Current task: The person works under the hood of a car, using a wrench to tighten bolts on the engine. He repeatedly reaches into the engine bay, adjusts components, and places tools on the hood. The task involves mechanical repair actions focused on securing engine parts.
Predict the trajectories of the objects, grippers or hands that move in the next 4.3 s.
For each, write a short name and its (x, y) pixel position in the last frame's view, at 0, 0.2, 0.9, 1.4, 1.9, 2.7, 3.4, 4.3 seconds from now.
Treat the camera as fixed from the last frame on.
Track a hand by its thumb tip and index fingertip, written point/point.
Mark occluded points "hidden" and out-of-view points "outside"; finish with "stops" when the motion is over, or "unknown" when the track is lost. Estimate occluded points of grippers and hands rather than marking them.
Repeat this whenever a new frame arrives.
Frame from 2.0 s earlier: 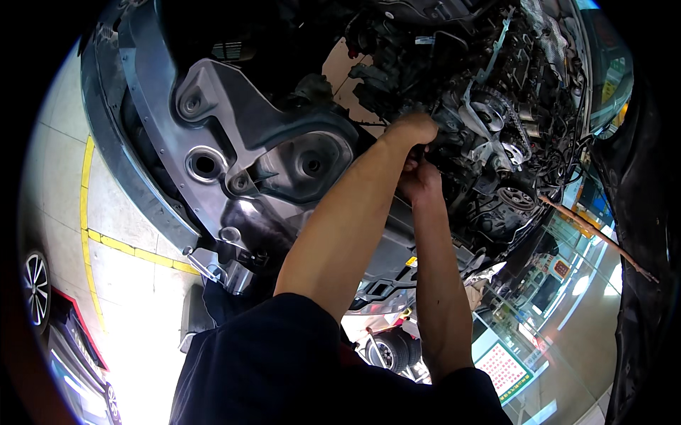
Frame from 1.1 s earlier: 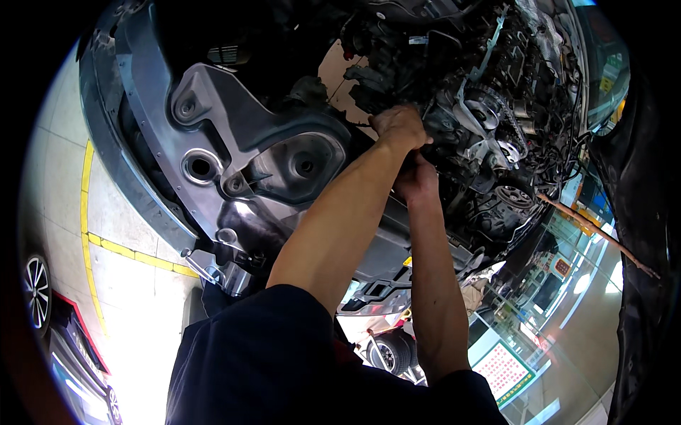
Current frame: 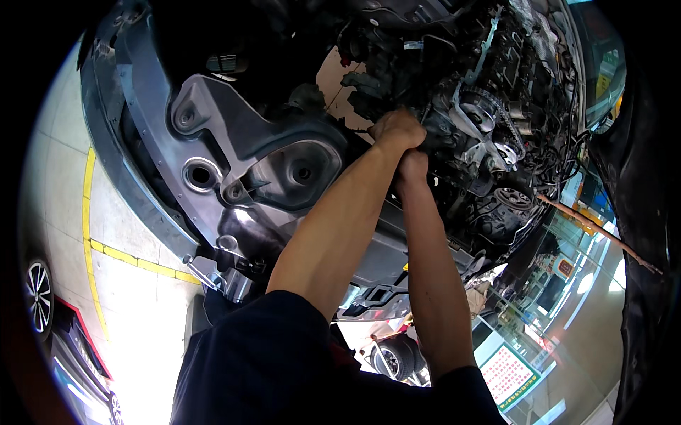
black-handled socket driver: (402, 154) (399, 151) (385, 138) (403, 244) (450, 300) (470, 349) (454, 340) hidden
long metal bolt: hidden hidden hidden hidden (464, 272) (484, 338) (462, 331) hidden
left hand: (422, 133)/(405, 127) (425, 134)/(405, 126) (402, 121)/(404, 132) (420, 233)/(399, 241) (461, 300)/(439, 299) (456, 353)/(473, 342) (442, 350)/(464, 335) (374, 142)/(374, 138)
right hand: (402, 143)/(396, 144) (405, 134)/(394, 139) (446, 221)/(448, 212) (462, 289)/(463, 286) (462, 274)/(461, 273) (489, 334)/(490, 334) (468, 331)/(462, 327) (396, 134)/(388, 133)

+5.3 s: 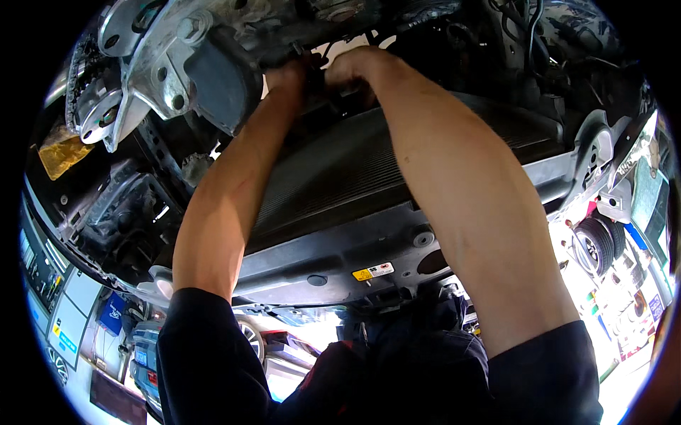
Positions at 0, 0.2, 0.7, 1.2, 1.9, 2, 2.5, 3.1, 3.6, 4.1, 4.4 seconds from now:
left hand: (311, 69)/(309, 63) (309, 58)/(316, 60) (316, 80)/(321, 77) (315, 77)/(317, 78) (316, 76)/(316, 74) (315, 75)/(318, 74) (312, 76)/(319, 70) (313, 88)/(313, 77) (315, 86)/(319, 81) (316, 77)/(320, 75) (316, 80)/(317, 77)
right hand: (324, 88)/(329, 83) (319, 102)/(328, 102) (329, 108)/(333, 106) (326, 113)/(328, 109) (322, 114)/(325, 114) (325, 113)/(327, 111) (323, 113)/(321, 107) (323, 111)/(322, 109) (323, 109)/(321, 106) stops

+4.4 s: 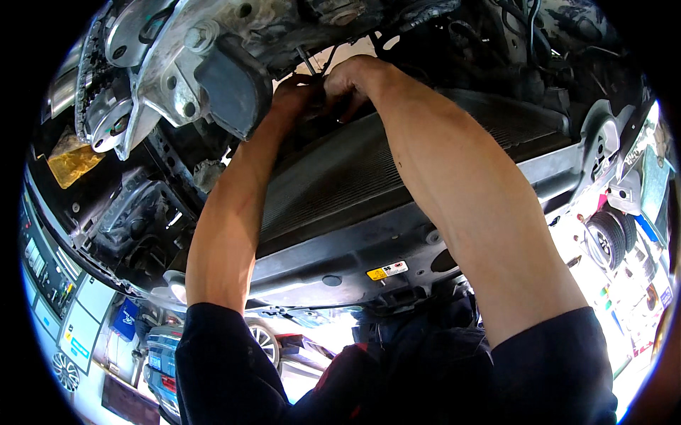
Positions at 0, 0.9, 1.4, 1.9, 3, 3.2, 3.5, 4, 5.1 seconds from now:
left hand: (324, 85)/(325, 83) (323, 87)/(329, 82) (326, 99)/(324, 90) (328, 101)/(328, 99) (321, 98)/(326, 94) (318, 97)/(321, 92) (322, 98)/(328, 94) (321, 94)/(329, 90) (307, 84)/(304, 77)
right hand: (331, 113)/(326, 109) (331, 115)/(326, 109) (329, 113)/(327, 111) (329, 115)/(325, 112) (330, 119)/(324, 115) (331, 117)/(324, 114) (331, 118)/(327, 115) (332, 122)/(326, 117) (325, 109)/(327, 78)

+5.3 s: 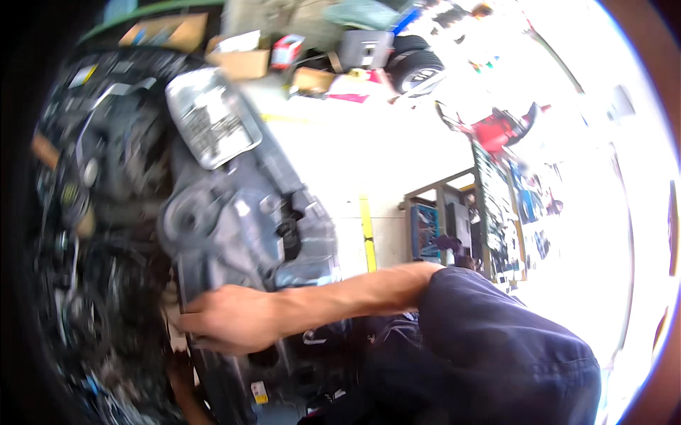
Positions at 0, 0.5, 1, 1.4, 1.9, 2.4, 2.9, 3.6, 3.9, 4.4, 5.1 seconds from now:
left hand: (164, 327)/(162, 325) (170, 267)/(170, 267) (166, 265)/(168, 267) (160, 336)/(166, 337) (165, 349)/(168, 346) (165, 347)/(166, 348) (167, 350)/(170, 354) (158, 357)/(158, 357) (176, 351)/(174, 349) (174, 373)/(171, 368) outside
right hand: (214, 342)/(200, 325) (442, 316)/(444, 319) (451, 332)/(450, 335) (373, 315)/(372, 313) (395, 317)/(396, 315) (426, 322)/(427, 321) (438, 314)/(438, 314) (168, 345)/(163, 332) (182, 343)/(181, 334) (177, 362)/(180, 357) (165, 353)/(168, 343)

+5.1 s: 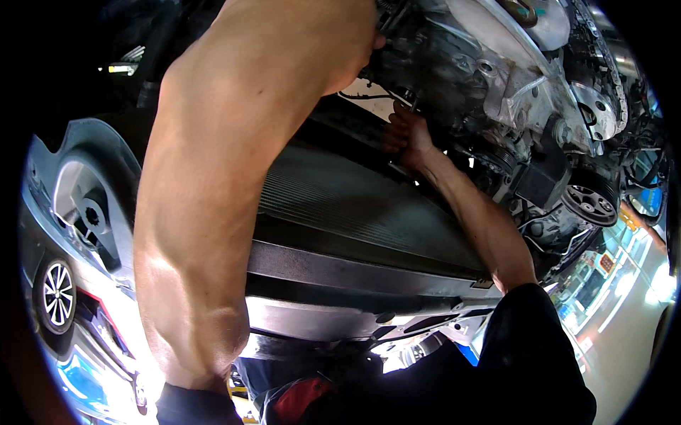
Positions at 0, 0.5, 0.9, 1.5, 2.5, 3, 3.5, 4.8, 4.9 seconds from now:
black-handled socket driver: (399, 106) (400, 105) (379, 153) (521, 336) (352, 377) (327, 378) (428, 395) (414, 362) (415, 339)
long metal bolt: hidden hidden hidden hidden hidden (530, 296) (432, 386) (464, 304) (466, 264)
left hand: (359, 40)/(331, 30) (370, 58)/(341, 44) (374, 55)/(342, 35) (363, 25)/(332, 2) (522, 278)/(528, 273) (532, 299)/(531, 293) (430, 389)/(435, 384) (458, 327)/(460, 297) (462, 288)/(462, 264)
right hand: (397, 103)/(409, 128) (393, 102)/(401, 121) (368, 112)/(376, 137) (501, 344)/(506, 331) (275, 361)/(266, 361) (329, 375)/(321, 374) (419, 398)/(435, 392) (436, 358)/(409, 351) (438, 340)/(410, 330)

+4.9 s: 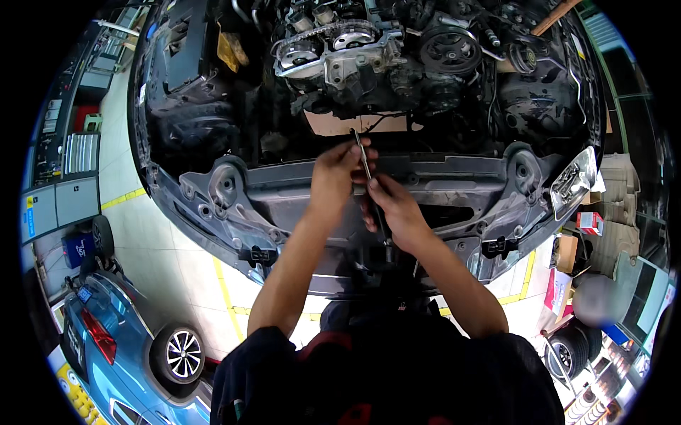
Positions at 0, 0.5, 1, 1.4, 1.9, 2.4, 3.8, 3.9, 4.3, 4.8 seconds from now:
black-handled socket driver: (375, 195) (406, 107) (401, 83) (388, 84) (380, 93) (376, 93) (381, 85) (380, 86) (378, 94) (375, 93)
long metal bolt: (356, 138) (397, 72) hidden hidden hidden hidden hidden hidden hidden hidden
left hand: (359, 147)/(370, 144) (400, 73)/(405, 73) (393, 61)/(393, 67) (384, 66)/(373, 77) (389, 69)/(379, 83) (384, 73)/(379, 87) (331, 85)/(334, 64) (333, 83)/(335, 61) (380, 79)/(376, 92) (381, 76)/(379, 90)
right hand: (373, 181)/(363, 187) (409, 113)/(402, 117) (398, 86)/(392, 91) (391, 83)/(382, 90) (396, 97)/(375, 97) (387, 104)/(359, 107) (379, 97)/(376, 106) (387, 99)/(379, 105) (393, 101)/(372, 108) (389, 106)/(368, 103)

